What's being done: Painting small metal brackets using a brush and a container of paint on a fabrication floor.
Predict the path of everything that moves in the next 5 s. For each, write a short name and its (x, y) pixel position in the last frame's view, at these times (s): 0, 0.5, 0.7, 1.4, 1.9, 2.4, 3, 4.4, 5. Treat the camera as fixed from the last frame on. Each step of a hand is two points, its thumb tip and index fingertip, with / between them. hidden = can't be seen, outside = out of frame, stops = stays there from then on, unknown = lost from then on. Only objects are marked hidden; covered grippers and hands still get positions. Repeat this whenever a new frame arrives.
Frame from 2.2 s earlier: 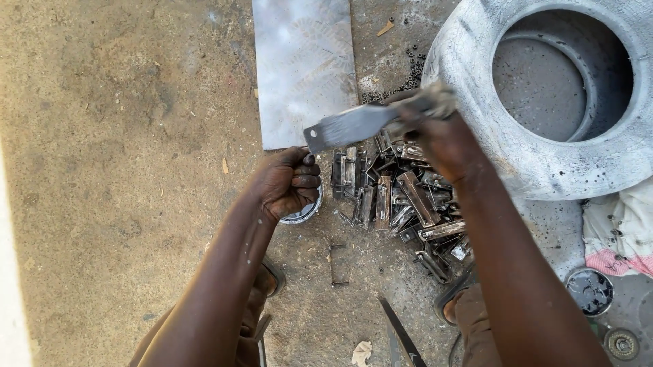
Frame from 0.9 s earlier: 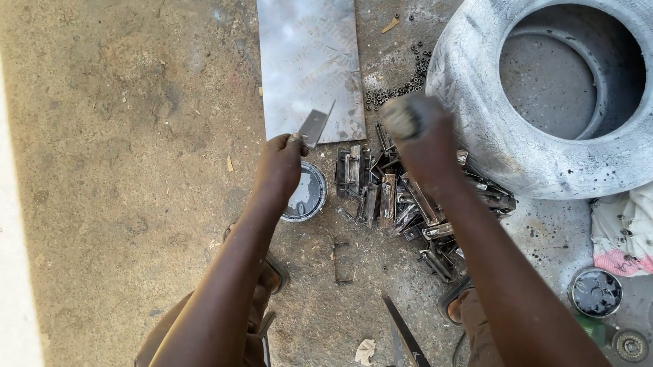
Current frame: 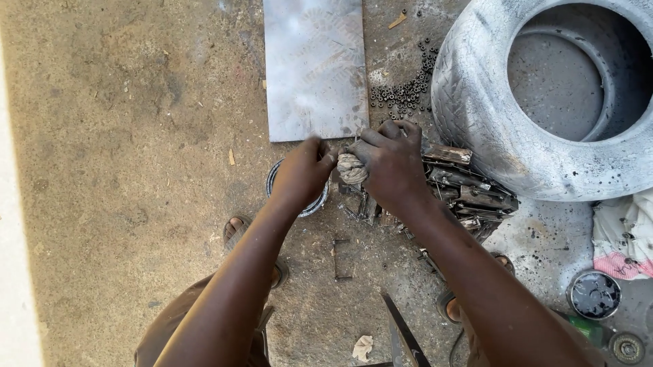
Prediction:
paintbrush with rag-wrapped handle: (353, 169) (394, 126) (407, 123) (397, 153) (365, 119) (342, 145) (427, 138) (368, 203) (466, 181)
dark gray angle bracket: (335, 153) (327, 179) (323, 164) (315, 137) (306, 111) (310, 111) (312, 108) (327, 116) (349, 142)
short two-pronged bolt clamp: (350, 211) (350, 211) (350, 211) (350, 211) (350, 211) (350, 211) (350, 211) (360, 210) (411, 143)
left hand: (339, 151)/(327, 162) (310, 139)/(308, 146) (288, 135)/(285, 145) (265, 122)/(275, 132) (270, 103)/(281, 112) (271, 104)/(281, 111) (264, 100)/(276, 105) (284, 114)/(297, 117) (307, 117)/(318, 124)
right hand: (369, 159)/(357, 158) (368, 121)/(378, 123) (415, 85)/(404, 111) (407, 131)/(420, 135) (372, 100)/(379, 111) (335, 144)/(328, 135) (436, 124)/(452, 131) (363, 216)/(363, 217) (437, 161)/(433, 154)

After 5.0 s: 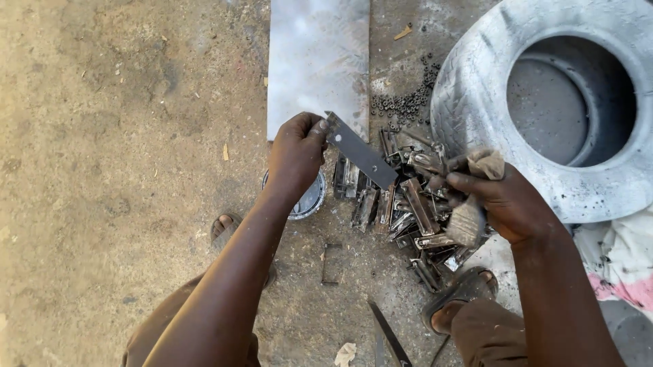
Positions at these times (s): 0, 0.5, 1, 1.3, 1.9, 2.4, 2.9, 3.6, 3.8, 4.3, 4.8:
paintbrush with rag-wrapped handle: (473, 199) (445, 204) (440, 205) (438, 204) (434, 198) (401, 180) (407, 184) (325, 263) (331, 258) (435, 187) (468, 203)
dark gray angle bracket: (360, 151) (368, 164) (367, 164) (366, 161) (371, 160) (372, 165) (344, 137) (342, 135) (339, 148) (351, 166) (365, 179)
short two-pronged bolt clamp: (430, 158) (399, 171) (391, 175) (392, 171) (394, 170) (374, 170) (346, 139) (347, 144) (335, 154) (346, 172) (354, 184)
long two-pronged bolt clamp: (326, 263) (326, 263) (326, 263) (326, 263) (326, 263) (326, 263) (326, 263) (332, 254) (334, 248) (412, 182) (447, 178)
left hand: (321, 122)/(330, 130) (335, 129)/(341, 139) (337, 129)/(343, 138) (339, 131)/(343, 138) (343, 132)/(347, 138) (348, 140)/(352, 148) (313, 119)/(318, 131) (299, 125)/(311, 131) (302, 126)/(312, 133) (328, 132)/(330, 134) (336, 133)/(342, 139)
right hand: (446, 177)/(442, 170) (420, 187)/(418, 181) (408, 186)/(402, 183) (409, 187)/(404, 183) (402, 182)/(402, 177) (393, 189)/(399, 164) (393, 193)/(400, 197) (321, 266)/(326, 267) (330, 263)/(333, 263) (414, 200)/(415, 192) (439, 188)/(435, 182)

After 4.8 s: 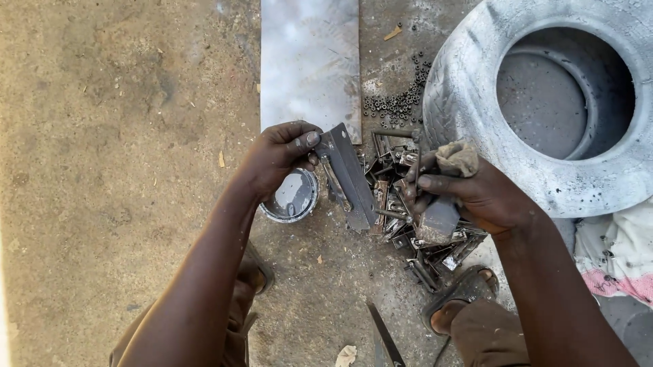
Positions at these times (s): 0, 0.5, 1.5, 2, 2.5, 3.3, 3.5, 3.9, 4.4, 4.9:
paintbrush with rag-wrapped handle: (445, 198) (428, 198) (380, 178) (380, 182) (398, 206) (403, 198) (413, 164) (412, 150) (394, 148) (389, 151)
dark gray angle bracket: (348, 177) (353, 183) (353, 168) (356, 178) (355, 181) (352, 187) (356, 163) (301, 141) (295, 134) (297, 135)
short two-pronged bolt clamp: (336, 183) (338, 186) (348, 171) (354, 175) (355, 173) (356, 169) (357, 169) (300, 142) (298, 134) (302, 136)
long two-pronged bolt clamp: (413, 173) (392, 179) (364, 156) hidden hidden hidden hidden (309, 130) (297, 119) (298, 118)
left hand: (317, 134)/(324, 139) (325, 139)/(333, 143) (328, 138)/(335, 141) (332, 148)/(335, 155) (345, 213)/(351, 194) (349, 210)/(343, 195) (356, 192)/(333, 181) (315, 135)/(311, 158) (309, 122)/(306, 148) (312, 126)/(316, 146)
right hand: (416, 184)/(412, 179) (396, 186)/(395, 182) (356, 196)/(373, 158) (369, 193)/(383, 165) (371, 228)/(374, 200) (385, 203)/(368, 181) (398, 171)/(405, 149) (418, 135)/(414, 143) (393, 144)/(401, 142) (391, 146)/(401, 144)

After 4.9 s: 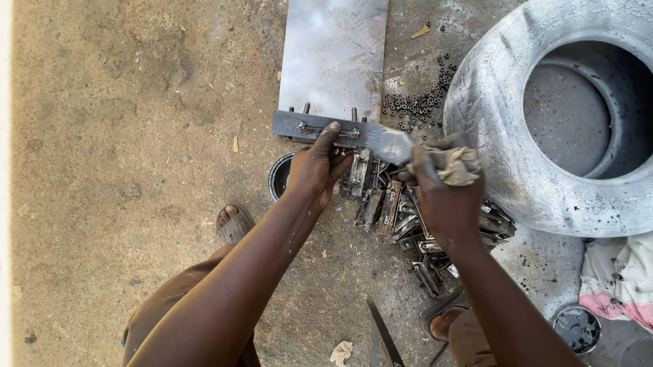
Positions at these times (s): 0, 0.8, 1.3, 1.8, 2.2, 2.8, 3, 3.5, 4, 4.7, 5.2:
paintbrush with rag-wrapped handle: (418, 155) (479, 160) (464, 159) (471, 157) (484, 153) (550, 127) (564, 116) (507, 128) (510, 129) (502, 144) (457, 161)
dark gray angle bracket: (321, 129) (347, 125) (351, 124) (342, 116) (344, 114) (369, 138) (386, 162) (397, 187) (398, 183) (389, 165) (373, 185)
short two-pronged bolt clamp: (326, 131) (353, 157) (349, 153) (345, 149) (340, 135) (356, 152) (376, 172) (386, 197) (385, 191) (378, 175) (377, 183)
long two-pronged bolt clamp: (330, 112) (367, 128) (376, 128) (368, 114) (363, 104) (402, 149) (416, 175) (422, 206) (404, 180) (383, 149) (374, 164)
left hand: (339, 121)/(338, 142) (340, 158)/(348, 126) (349, 157)/(355, 131) (343, 152)/(347, 124) (339, 144)/(344, 117) (356, 173)/(369, 150) (369, 192)/(379, 173) (380, 211)/(388, 178) (378, 204)/(382, 169) (370, 188)/(363, 157) (367, 195)/(359, 171)
right hand: (421, 150)/(432, 149) (500, 137)/(489, 158) (485, 139)/(479, 157) (489, 134)/(483, 143) (501, 135)/(510, 137) (554, 117)/(562, 113) (582, 116)/(586, 107) (526, 124)/(518, 113) (532, 127)/(527, 118) (513, 139)/(517, 129) (450, 166)/(448, 175)

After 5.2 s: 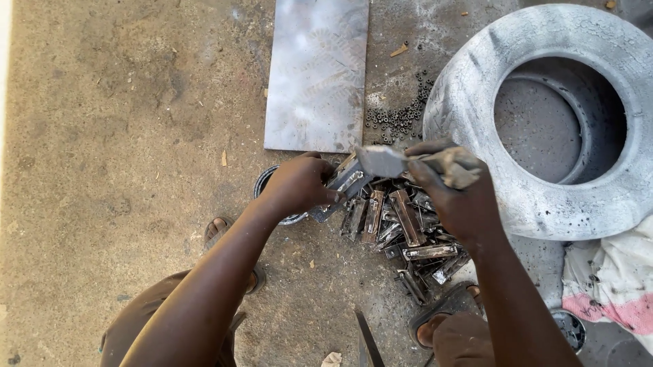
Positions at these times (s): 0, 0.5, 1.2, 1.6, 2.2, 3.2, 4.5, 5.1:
paintbrush with rag-wrapped handle: (413, 164) (464, 147) (470, 212) (483, 251) (450, 192) (421, 200) (511, 176) (530, 176)
dark gray angle bracket: (342, 189) (336, 178) (312, 105) (315, 79) (310, 79) stops
short two-pronged bolt clamp: (345, 187) (334, 179) (310, 111) (314, 84) stops
long two-pronged bolt clamp: (341, 168) (332, 156) (309, 97) (315, 70) (308, 69) stops
rusty bare steel angle bracket: (342, 187) (342, 187) (342, 187) (342, 187) (342, 187) (378, 184) (358, 171) (374, 182)
bare steel two-pronged bolt clamp: hidden hidden hidden hidden hidden hidden (373, 204) (386, 208)
small welded two-pronged bolt clamp: hidden hidden hidden hidden hidden (349, 172) (343, 187) (364, 185)
left hand: (340, 199)/(334, 177) (337, 189)/(323, 185) (300, 121)/(295, 109) (300, 96)/(300, 79) (349, 173)/(339, 180) (367, 160)/(360, 176) (343, 126)/(360, 162) (386, 140)/(385, 153)
right hand: (407, 169)/(407, 177) (461, 140)/(463, 143) (484, 212)/(476, 199) (507, 244)/(495, 227) (450, 187)/(449, 183) (395, 202)/(395, 200) (502, 204)/(507, 171) (388, 194)/(389, 186)

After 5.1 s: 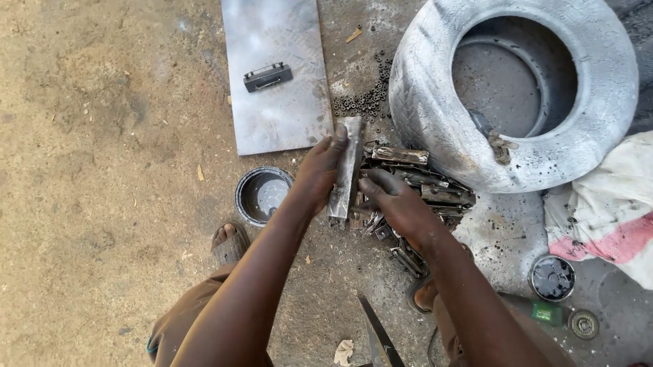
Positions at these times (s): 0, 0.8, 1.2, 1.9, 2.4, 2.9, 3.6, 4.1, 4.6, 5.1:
rusty bare steel angle bracket: (345, 170) (336, 170) (329, 158) (341, 160) (349, 152) (348, 147) (307, 138) (344, 140) (351, 128) (315, 118)
bare steel two-pronged bolt clamp: (362, 194) (357, 191) (352, 178) (382, 148) (378, 150) (368, 156) (340, 241) (323, 234) stops
small welded two-pronged bolt clamp: (337, 175) (313, 185) (318, 160) (337, 160) (343, 148) (355, 157) (324, 221) (309, 224) stops
left hand: (348, 127)/(353, 140) (320, 125)/(332, 141) (311, 130)/(324, 134) (340, 140)/(339, 135) (344, 150)/(346, 145) (343, 151)/(341, 152) (304, 126)/(308, 124) (332, 127)/(344, 133) (344, 140)/(338, 140) (317, 130)/(317, 133)
right hand: (360, 180)/(362, 172) (359, 177)/(356, 172) (369, 158)/(364, 162) (384, 142)/(375, 159) (354, 156)/(363, 159) (351, 176)/(372, 147) (326, 224)/(335, 214) (359, 167)/(352, 162) (363, 164)/(362, 157) (493, 147)/(520, 148)

